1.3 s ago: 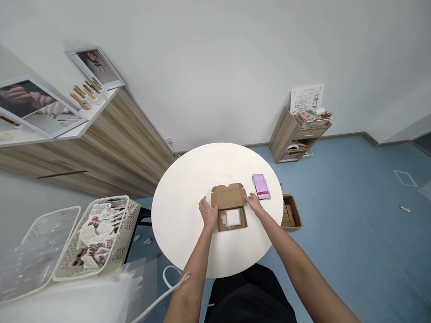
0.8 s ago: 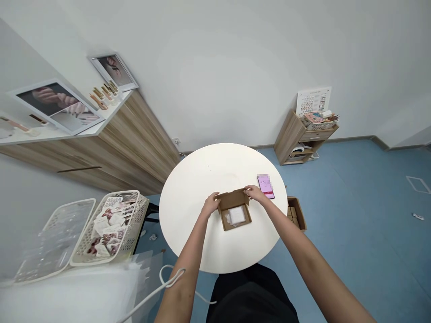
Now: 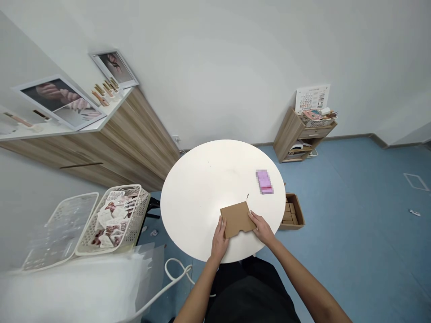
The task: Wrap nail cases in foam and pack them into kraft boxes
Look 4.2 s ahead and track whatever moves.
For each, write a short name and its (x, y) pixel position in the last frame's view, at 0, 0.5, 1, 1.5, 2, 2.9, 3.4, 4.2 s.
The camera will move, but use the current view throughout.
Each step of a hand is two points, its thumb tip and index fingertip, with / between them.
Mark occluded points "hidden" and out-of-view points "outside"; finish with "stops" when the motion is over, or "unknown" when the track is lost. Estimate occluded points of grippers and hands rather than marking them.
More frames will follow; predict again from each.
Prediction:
kraft mailer box: (238, 219) (237, 220) (233, 215) (233, 210) (233, 212) (233, 212) (232, 212) (291, 221)
left hand: (226, 235)/(226, 217) (229, 238)/(227, 220) (218, 218)/(219, 211) (219, 202)/(219, 208) unknown
right hand: (257, 229)/(248, 213) (255, 232)/(248, 215) (249, 213)/(245, 204) (242, 201)/(245, 205) (243, 207)/(243, 207) (245, 212)/(243, 204) (246, 215)/(242, 206) (303, 229)/(300, 217)

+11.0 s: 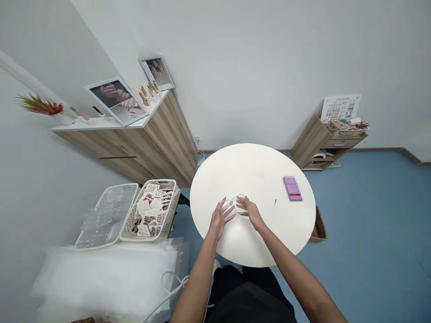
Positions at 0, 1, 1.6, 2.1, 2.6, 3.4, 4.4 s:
press-on nail card: hidden hidden hidden hidden (166, 208) (226, 209) (228, 211)
left hand: (219, 203)/(226, 199) (220, 212)/(218, 208) (155, 251)/(151, 239) (154, 255)/(151, 241) (155, 246)/(153, 233) (222, 217)/(221, 204) (225, 224)/(226, 211)
right hand: (245, 197)/(237, 198) (243, 204)/(243, 201) (166, 217)/(166, 215) (154, 232)/(155, 232) (167, 204)/(168, 200) (231, 206)/(230, 203) (232, 219)/(227, 211)

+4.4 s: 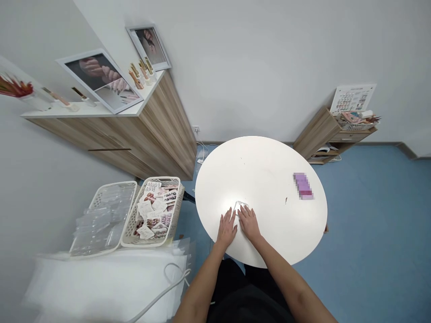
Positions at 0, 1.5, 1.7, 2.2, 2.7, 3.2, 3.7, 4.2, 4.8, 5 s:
clear plastic nail case: (240, 208) (251, 188) stops
press-on nail card: (238, 210) (251, 188) stops
white foam sheet: hidden (133, 285) (133, 285) (114, 294) outside (197, 258) (249, 215) (254, 222) (247, 214) (251, 201)
left hand: (235, 224)/(236, 210) (228, 233)/(228, 224) (192, 274)/(189, 264) (163, 316)/(163, 299) (150, 312)/(150, 294) (202, 254)/(203, 237) (250, 195)/(252, 185) (260, 234)/(262, 224) (253, 225)/(244, 214) (258, 224)/(247, 212)
right hand: (243, 219)/(236, 210) (226, 207)/(224, 200) (195, 239)/(190, 232) (175, 296)/(161, 292) (173, 262)/(157, 270) (245, 219)/(229, 216) (293, 188)/(285, 177) (299, 218)/(288, 206) (272, 204)/(268, 195) (252, 195)/(254, 183)

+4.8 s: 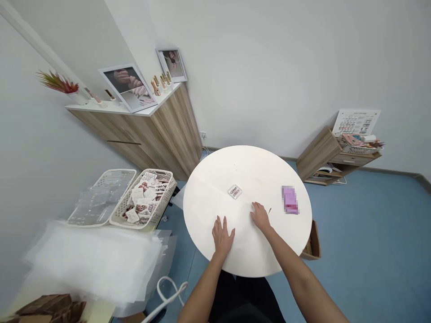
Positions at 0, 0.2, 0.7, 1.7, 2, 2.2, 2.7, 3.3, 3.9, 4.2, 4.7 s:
clear plastic nail case: (235, 191) (234, 191) (244, 186) (241, 217) (242, 221) (243, 226) (243, 226) hidden hidden hidden hidden
press-on nail card: (235, 191) (234, 191) (244, 186) (241, 217) (242, 221) (243, 226) (243, 226) hidden hidden hidden hidden
white foam sheet: (219, 213) (225, 201) (225, 201) (225, 201) (225, 201) (244, 209) (244, 215) (242, 210) (241, 209) (239, 203) (239, 201)
left hand: (231, 229)/(224, 217) (236, 230)/(227, 216) (239, 227)/(232, 208) (232, 242)/(233, 226) (230, 248)/(235, 242) (230, 242)/(234, 243) (229, 232)/(231, 234) (235, 239)/(242, 225) (237, 226)/(237, 224) (235, 214)/(235, 211) (235, 221)/(240, 209)
right hand: (253, 212)/(251, 203) (236, 200)/(240, 189) (244, 192)/(246, 180) (244, 226)/(236, 211) (246, 229)/(240, 216) (248, 242)/(248, 230) (253, 231)/(253, 234) (251, 225)/(250, 220) (246, 225)/(242, 223) (243, 215)/(241, 210) (241, 222)/(238, 211)

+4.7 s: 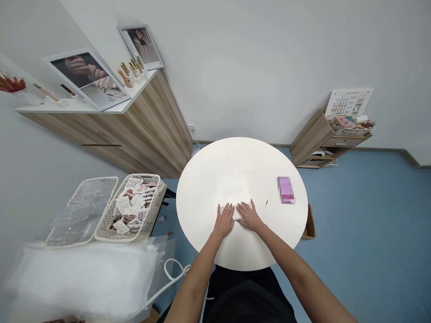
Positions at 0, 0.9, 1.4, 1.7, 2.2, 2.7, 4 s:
white foam sheet: (234, 202) (235, 208) (235, 205) (236, 208) (231, 209) (229, 210) (236, 198)
left hand: (233, 219)/(237, 206) (234, 216)/(233, 218) (236, 229)/(240, 216) (240, 232)/(241, 217) (229, 232)/(236, 216) (222, 218)/(223, 219) (233, 230)/(241, 219)
right hand: (238, 219)/(235, 208) (241, 218)/(239, 215) (247, 214)/(253, 208) (251, 222)/(254, 223) (243, 232)/(236, 224) (243, 235)/(236, 221) (242, 217)/(233, 209)

